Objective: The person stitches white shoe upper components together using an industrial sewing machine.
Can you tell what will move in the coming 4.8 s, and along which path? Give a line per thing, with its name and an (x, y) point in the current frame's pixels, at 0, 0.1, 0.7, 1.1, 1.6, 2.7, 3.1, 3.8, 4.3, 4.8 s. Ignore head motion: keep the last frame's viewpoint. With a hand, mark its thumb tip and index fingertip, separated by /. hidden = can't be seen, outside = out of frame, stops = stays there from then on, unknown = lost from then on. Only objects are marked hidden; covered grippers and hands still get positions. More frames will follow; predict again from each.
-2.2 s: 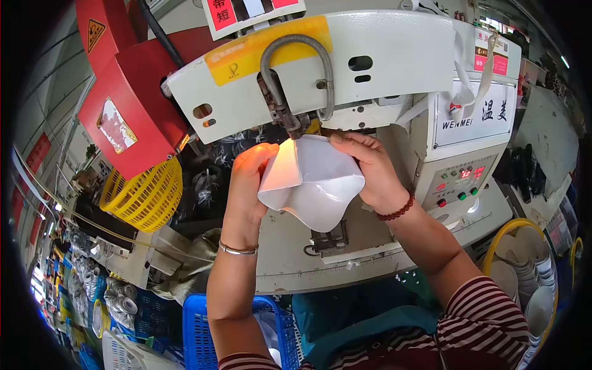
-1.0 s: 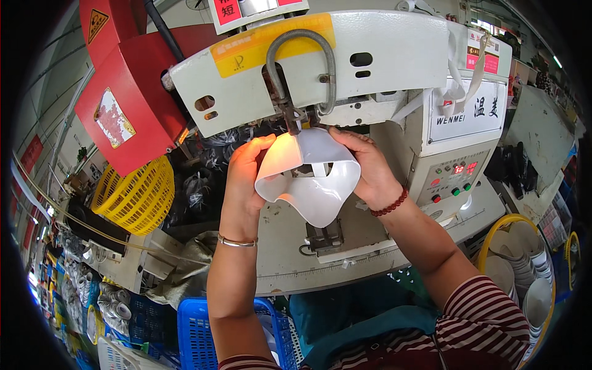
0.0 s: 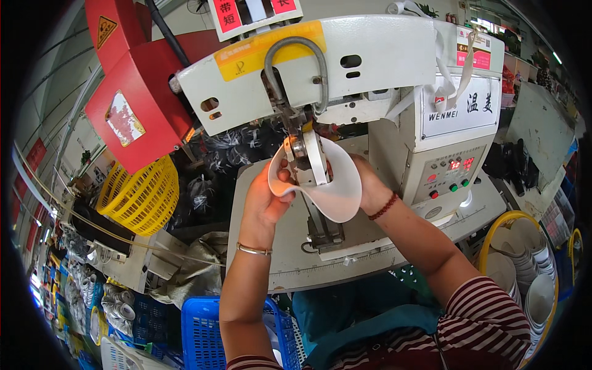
white shoe upper: (331, 185) (335, 186) (300, 182) (308, 195) (317, 198) (309, 212) (314, 217) (311, 220) (342, 184) (320, 217)
left hand: (273, 157)/(282, 162) (267, 167)/(276, 170) (286, 204)/(291, 198) (291, 193)/(289, 175) (300, 204)/(297, 195) (307, 224)/(300, 219) (307, 225)/(306, 222) (309, 228)/(300, 224) (294, 229)/(292, 230) (295, 238)/(290, 234)
right hand: (333, 154)/(323, 158) (350, 156)/(334, 158) (320, 188)/(321, 180) (325, 196)/(327, 188) (335, 195)/(337, 189) (321, 226)/(318, 217) (325, 227)/(319, 220) (325, 228)/(319, 218) (319, 235)/(318, 228) (336, 225)/(331, 215)

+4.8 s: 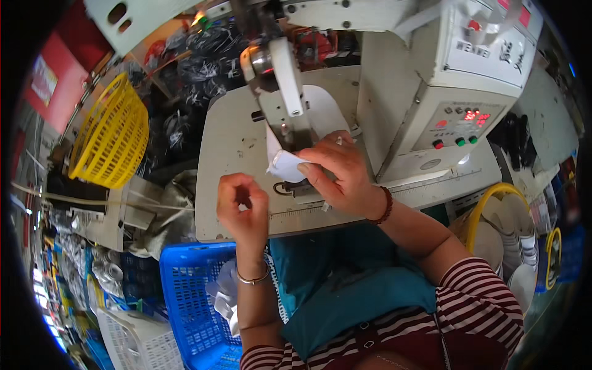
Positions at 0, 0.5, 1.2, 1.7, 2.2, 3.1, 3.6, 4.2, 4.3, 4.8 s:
white shoe upper: (285, 161) (280, 168) (275, 169) (270, 161) (266, 129) (252, 77) (254, 73) (256, 70) (256, 70) (260, 63)
left hand: (256, 186)/(250, 181) (267, 182)/(259, 175) (239, 189)/(238, 195) (268, 247)/(278, 238) (239, 125)/(234, 108) (211, 72)/(207, 72) (212, 61)/(212, 67) (212, 61)/(217, 62) (211, 60)/(216, 61) (218, 60)/(234, 52)
right hand: (305, 172)/(299, 160) (298, 175)/(294, 165) (299, 174)/(294, 166) (292, 156)/(284, 148) (283, 121)/(273, 103) (296, 42)/(295, 44) (298, 41)/(306, 44) (297, 43)/(310, 46) (299, 42)/(308, 46) (298, 44)/(306, 50)

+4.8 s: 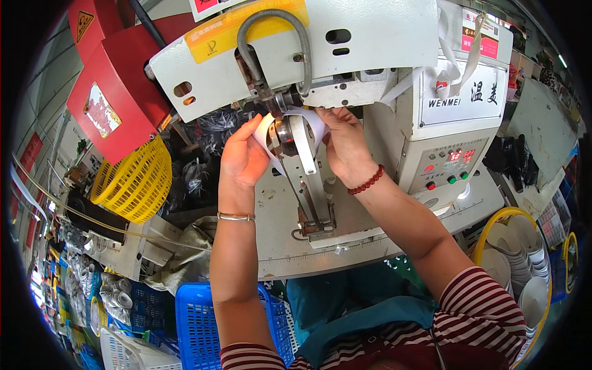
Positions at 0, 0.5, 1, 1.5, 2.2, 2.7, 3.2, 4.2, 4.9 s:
white shoe upper: (289, 122) (255, 146) (240, 206) (255, 203) stops
white shoe upper: hidden hidden hidden hidden hidden hidden (254, 325) (283, 298) (305, 222)
bunch of white shoe uppers: (264, 323) (264, 323) (264, 323) (264, 323) (254, 339) (241, 327) (249, 331) (262, 326) (270, 329)
left hand: (255, 117)/(268, 111) (233, 147)/(240, 135) (254, 186)/(251, 184) (255, 269)/(244, 260) (260, 362)/(254, 361) (240, 342)/(243, 338) (253, 342)/(246, 333) (248, 334)/(241, 331) (267, 202)/(278, 201)
right hand: (319, 108)/(325, 112) (332, 148)/(328, 141) (340, 245)/(337, 243) (321, 274)/(316, 275) (280, 324)/(275, 326) (254, 345)/(240, 338) (262, 332)/(258, 331) (292, 284)/(285, 283) (344, 206)/(329, 211)

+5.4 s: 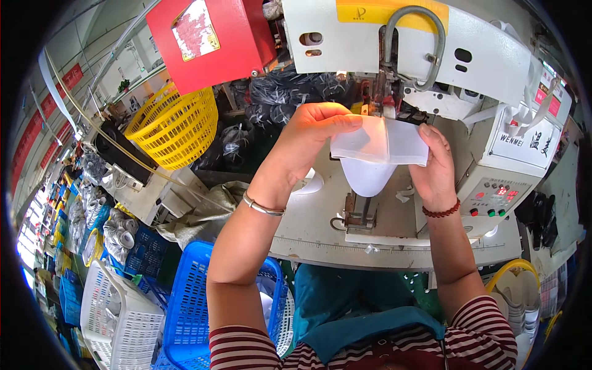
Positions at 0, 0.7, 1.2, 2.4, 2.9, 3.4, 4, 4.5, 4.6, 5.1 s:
white shoe upper: (377, 150) (376, 140) (375, 140) (362, 173) (388, 153) (374, 204) (352, 228) stops
white shoe upper: hidden hidden hidden hidden hidden hidden hidden (258, 298) (256, 306) (263, 314)
bunch of white shoe uppers: (265, 303) (265, 303) (265, 303) (265, 303) (265, 303) (265, 303) (257, 309) (245, 302) (246, 304) (255, 301)
left hand: (358, 122)/(359, 122) (350, 101)/(355, 107) (348, 98)/(358, 104) (336, 144)/(350, 129) (354, 139)/(353, 124) (351, 197)/(350, 187) (262, 304)/(259, 302) (251, 303)/(249, 299) (235, 299)/(234, 291) (238, 282)/(233, 285)
right hand: (426, 129)/(420, 130) (418, 114)/(411, 113) (415, 113)/(413, 119) (395, 136)/(386, 143) (410, 131)/(402, 128) (402, 176)/(403, 172) (340, 262)/(334, 260) (263, 292)/(265, 292) (262, 299)/(269, 302) (275, 310)/(279, 311)

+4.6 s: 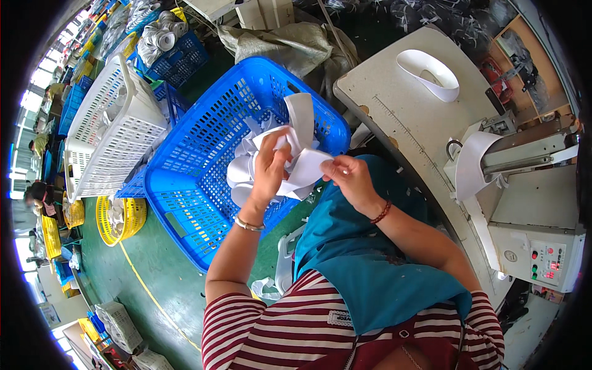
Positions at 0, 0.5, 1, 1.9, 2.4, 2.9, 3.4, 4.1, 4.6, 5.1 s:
white shoe upper: (308, 169) (315, 185) (369, 231) (555, 200) (562, 148) (557, 143) (556, 142) (540, 151) (519, 162) (474, 168)
bunch of white shoe uppers: (273, 155) (286, 158) (284, 161) (277, 160) stops
left hand: (289, 147)/(290, 135) (295, 127)/(287, 127) (265, 114)/(258, 116) (566, 164)/(556, 167) (571, 113)/(566, 117) (566, 94)/(564, 106) (564, 93)/(563, 105) (555, 89)/(555, 102) (534, 115)/(536, 125) (490, 134)/(490, 130)
right hand: (323, 165)/(324, 173) (334, 189)/(334, 192) (382, 234)/(390, 233) (562, 206)/(557, 198) (574, 162)/(572, 158) (574, 155)/(571, 153) (575, 154)/(572, 151) (566, 146)/(562, 150) (536, 158)/(524, 156) (502, 169)/(499, 165)

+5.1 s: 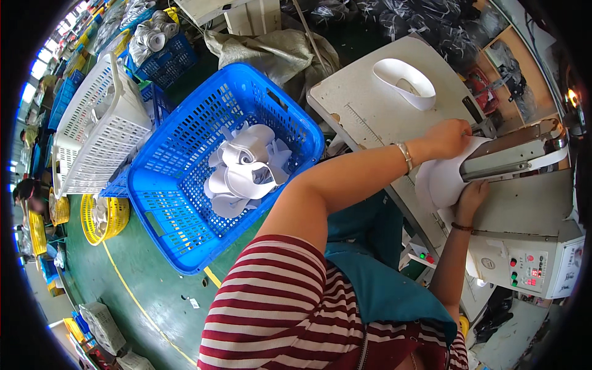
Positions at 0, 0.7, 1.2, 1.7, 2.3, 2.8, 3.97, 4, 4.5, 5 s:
white shoe upper: hidden hidden hidden (256, 170) (325, 152) (382, 176) (537, 142) (537, 143) (529, 139) (528, 141)
bunch of white shoe uppers: (245, 169) (249, 164) (246, 166) (255, 147) (260, 166) (409, 202) (409, 202) (409, 202) hidden hidden
left hand: (466, 141)/(467, 137) (255, 165)/(253, 154) (243, 153)/(237, 143) (239, 143)/(231, 133) (244, 138)/(243, 135) (367, 188)/(375, 175) (547, 99)/(545, 107) (547, 98)/(545, 107) (540, 88)/(540, 98) (539, 90)/(539, 98)
right hand: (481, 175)/(477, 171) (396, 216)/(394, 208) (275, 194)/(272, 171) (263, 184)/(274, 179) (343, 166)/(336, 160) (410, 197)/(392, 192) (559, 162)/(558, 153) (559, 161)/(558, 152) (557, 152)/(557, 146) (557, 152)/(556, 152)

